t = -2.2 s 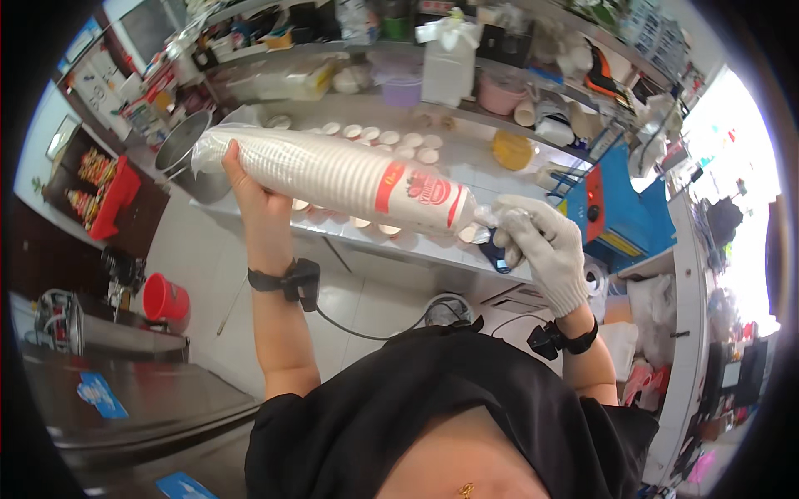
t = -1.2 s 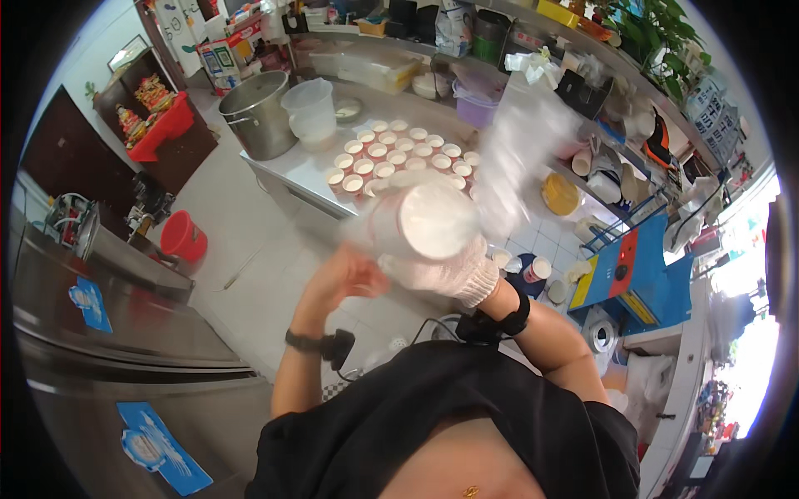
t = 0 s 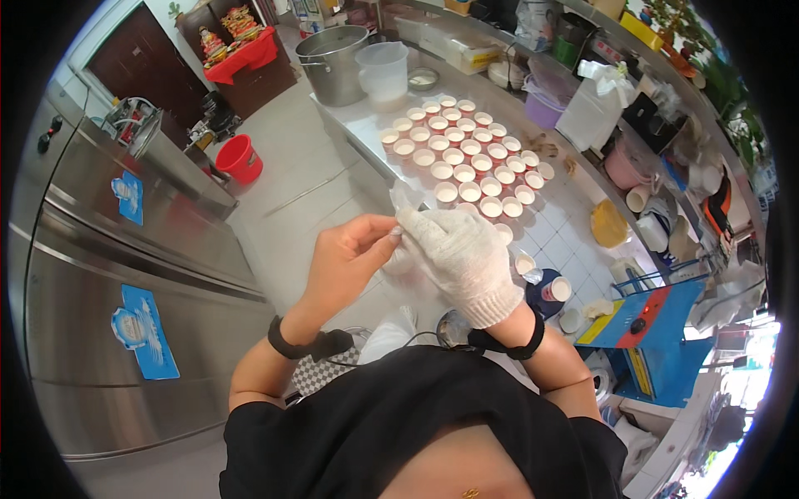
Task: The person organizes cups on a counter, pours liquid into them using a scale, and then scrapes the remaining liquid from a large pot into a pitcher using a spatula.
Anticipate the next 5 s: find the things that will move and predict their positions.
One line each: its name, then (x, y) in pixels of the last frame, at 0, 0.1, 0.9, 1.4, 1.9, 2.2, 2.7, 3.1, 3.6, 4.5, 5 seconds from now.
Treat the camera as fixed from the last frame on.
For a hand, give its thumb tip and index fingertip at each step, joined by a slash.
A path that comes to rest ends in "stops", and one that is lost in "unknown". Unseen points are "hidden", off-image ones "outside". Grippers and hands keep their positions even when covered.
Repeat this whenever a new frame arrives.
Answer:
tall stack of paper cups: (418, 281) (406, 274) (340, 110) (322, 66) (322, 60) (323, 57) (331, 55) (349, 79) (369, 118) (362, 114) (355, 85)
left hand: (395, 237)/(401, 226) (386, 229)/(390, 221) (311, 91)/(312, 92) (323, 52)/(318, 48) (335, 52)/(333, 48) (337, 46)/(339, 41) (337, 45)/(345, 35) (350, 90)/(356, 70) (360, 132)/(366, 119) (357, 129)/(366, 116) (362, 148)/(370, 121)
right hand: (409, 243)/(408, 222) (404, 230)/(394, 207) (320, 87)/(321, 84) (333, 45)/(335, 46) (350, 49)/(352, 47) (345, 44)/(346, 41) (350, 42)/(352, 42) (351, 35)/(359, 23) (341, 120)/(367, 117) (350, 126)/(374, 115) (339, 91)/(364, 83)

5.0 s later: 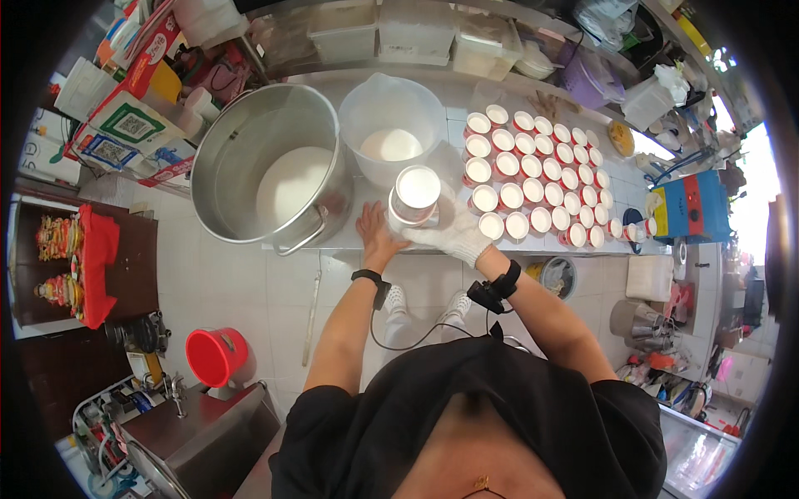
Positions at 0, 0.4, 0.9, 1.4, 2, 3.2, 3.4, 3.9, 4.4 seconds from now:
tall stack of paper cups: (415, 200) (412, 197) (427, 186) (523, 142) (584, 282) (677, 229) (679, 224) (671, 209) (665, 194)
left hand: (412, 242)/(383, 204) (427, 226)/(395, 199) (417, 236)/(390, 206) (414, 241)/(374, 203) (582, 220)/(580, 183) (656, 242)/(661, 214) (659, 237)/(664, 210) (653, 222)/(652, 198) (649, 211)/(648, 187)
right hand: (407, 230)/(418, 184) (401, 231)/(410, 188) (401, 225)/(419, 184) (473, 167)/(492, 137) (623, 299)/(587, 291) (685, 245)/(697, 218) (688, 239)/(698, 211) (696, 214)/(697, 192) (676, 206)/(679, 181)

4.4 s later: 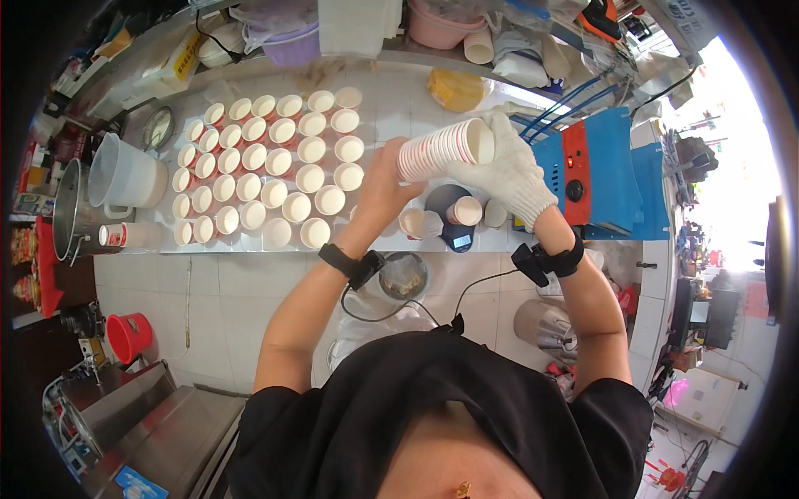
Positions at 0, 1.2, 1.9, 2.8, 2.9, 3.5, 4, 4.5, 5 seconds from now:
tall stack of paper cups: (443, 150) (351, 172) (320, 197) stops
small stack of paper cups: hidden (410, 97) (385, 103) (393, 117) (389, 121) (381, 119) (389, 103) (390, 147) (393, 134)
left hand: (421, 185)/(409, 145) (365, 198)/(333, 164) (333, 223)/(303, 186) (334, 221)/(302, 186) stops
right hand: (450, 168)/(479, 120) (413, 99)/(426, 82) (375, 106)/(387, 94) (387, 135)/(401, 111) (385, 139)/(396, 114) (374, 136)/(387, 109) (380, 120)/(398, 92) (382, 161)/(397, 143) (387, 151)/(403, 123)

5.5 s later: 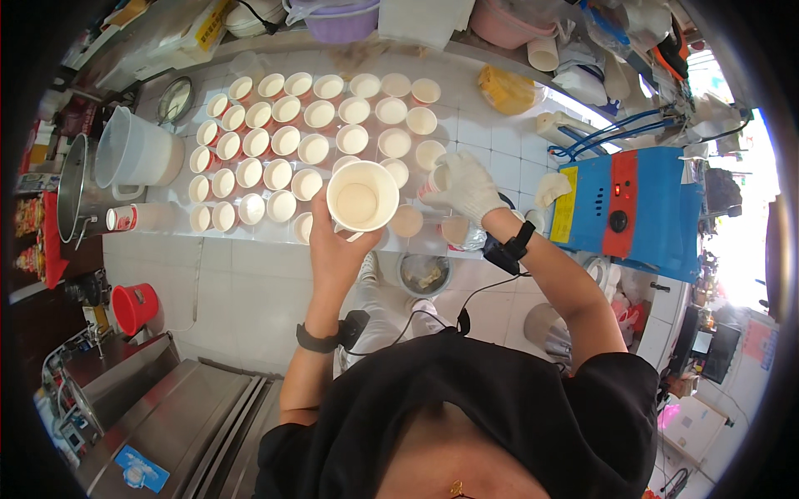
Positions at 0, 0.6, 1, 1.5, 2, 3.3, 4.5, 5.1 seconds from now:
tall stack of paper cups: (362, 196) (354, 199) (358, 198) (363, 200) (357, 203) (438, 281) (437, 254) (439, 281)
small stack of paper cups: (436, 183) (430, 190) (435, 187) (441, 199) (437, 198) (517, 190) (498, 248) (475, 264)
left hand: (380, 224)/(341, 183) (373, 228)/(336, 188) (376, 227)/(339, 187) (380, 227)/(342, 186) (374, 230)/(337, 190) (424, 299)/(437, 260) (426, 281)/(427, 246) (416, 299)/(430, 264)
right hand: (429, 198)/(443, 164) (426, 202)/(443, 171) (426, 200)/(441, 169) (448, 188)/(450, 180) (444, 188)/(447, 182) (543, 192)/(539, 185) (520, 242)/(517, 237) (491, 257)/(491, 251)

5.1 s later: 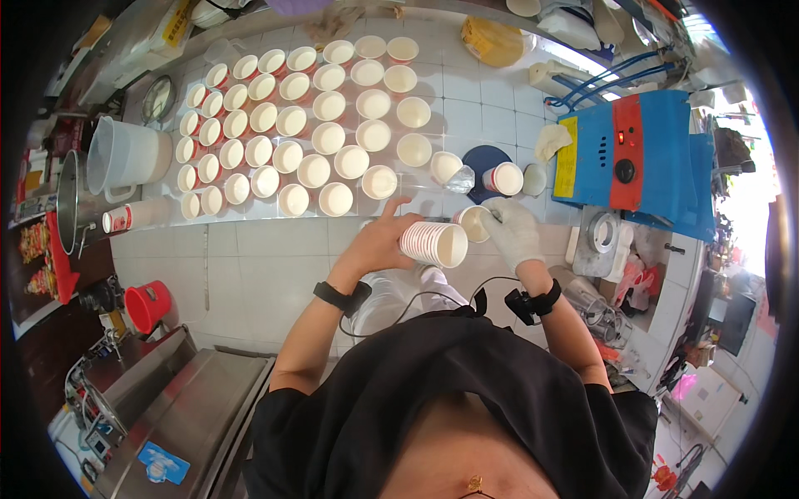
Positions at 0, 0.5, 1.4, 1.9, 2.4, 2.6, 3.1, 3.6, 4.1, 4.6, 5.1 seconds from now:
tall stack of paper cups: (433, 243) (436, 233) (412, 255) (411, 251) (407, 251) (406, 248) (410, 202) (382, 162) (350, 136) (426, 131) (373, 137)
small stack of paper cups: (472, 223) (457, 212) (444, 205) (428, 202) (423, 189) (445, 179) (452, 59) hidden hidden hidden hidden
red and white paper cup: hidden hidden hidden hidden hidden hidden (447, 63) (436, 50) stops
left hand: (410, 264)/(423, 226) (410, 256)/(424, 217) (386, 276)/(399, 230) (384, 273)/(399, 227) (383, 271)/(394, 227) (381, 269)/(391, 224) (397, 229)/(396, 174) (387, 197)/(366, 151) (379, 174)/(353, 146) (412, 165)/(395, 114) (389, 163)/(362, 121)
right hand: (487, 214)/(488, 208) (469, 210)/(466, 201) (453, 195)/(454, 190) (433, 195)/(434, 189) (435, 175)/(429, 169) (461, 157)/(458, 150) (464, 57)/(473, 54) (445, 68)/(450, 63) (414, 115)/(417, 109) (451, 115)/(440, 105) (502, 58)/(503, 54)

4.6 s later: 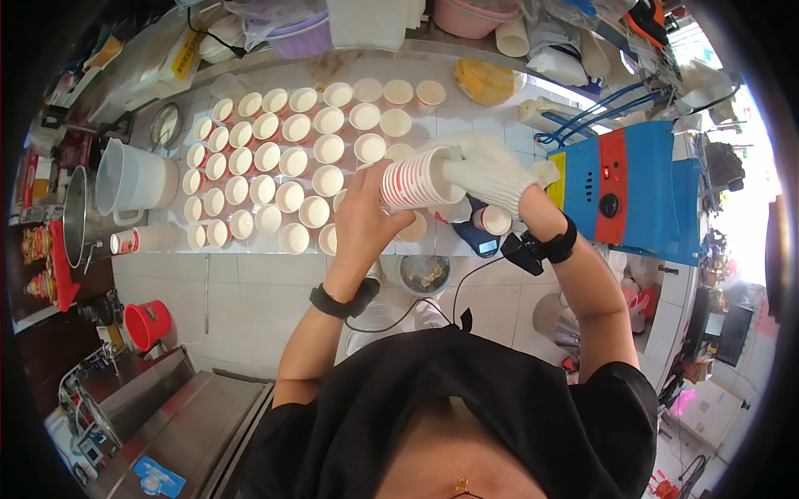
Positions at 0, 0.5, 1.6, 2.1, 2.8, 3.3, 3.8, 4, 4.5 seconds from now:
tall stack of paper cups: (418, 180) (370, 183) (359, 196) (362, 193) (370, 194) (368, 213) (365, 213) (370, 210) (376, 209)
small stack of paper cups: hidden (468, 107) (445, 141) (460, 167) (463, 149) (474, 99) (482, 105) (477, 123) (490, 126)
red and white paper cup: hidden (449, 112) (431, 117) stops
red and white paper cup: hidden hidden hidden hidden (441, 147) (466, 104) (460, 96) stops
left hand: (406, 211)/(390, 163) (384, 208)/(359, 167) (373, 219)/(345, 181) (377, 218)/(349, 179) (382, 219)/(359, 181) (381, 234)/(356, 193) (377, 234)/(352, 193) (378, 230)/(355, 190) (386, 233)/(365, 193)
right hand: (441, 165)/(431, 154) (493, 100)/(494, 95) (458, 132)/(463, 133) (474, 153)/(476, 155) (494, 134)/(490, 125) (489, 93)/(495, 91) (496, 98)/(497, 98) (492, 113)/(495, 112) (500, 116)/(502, 113)

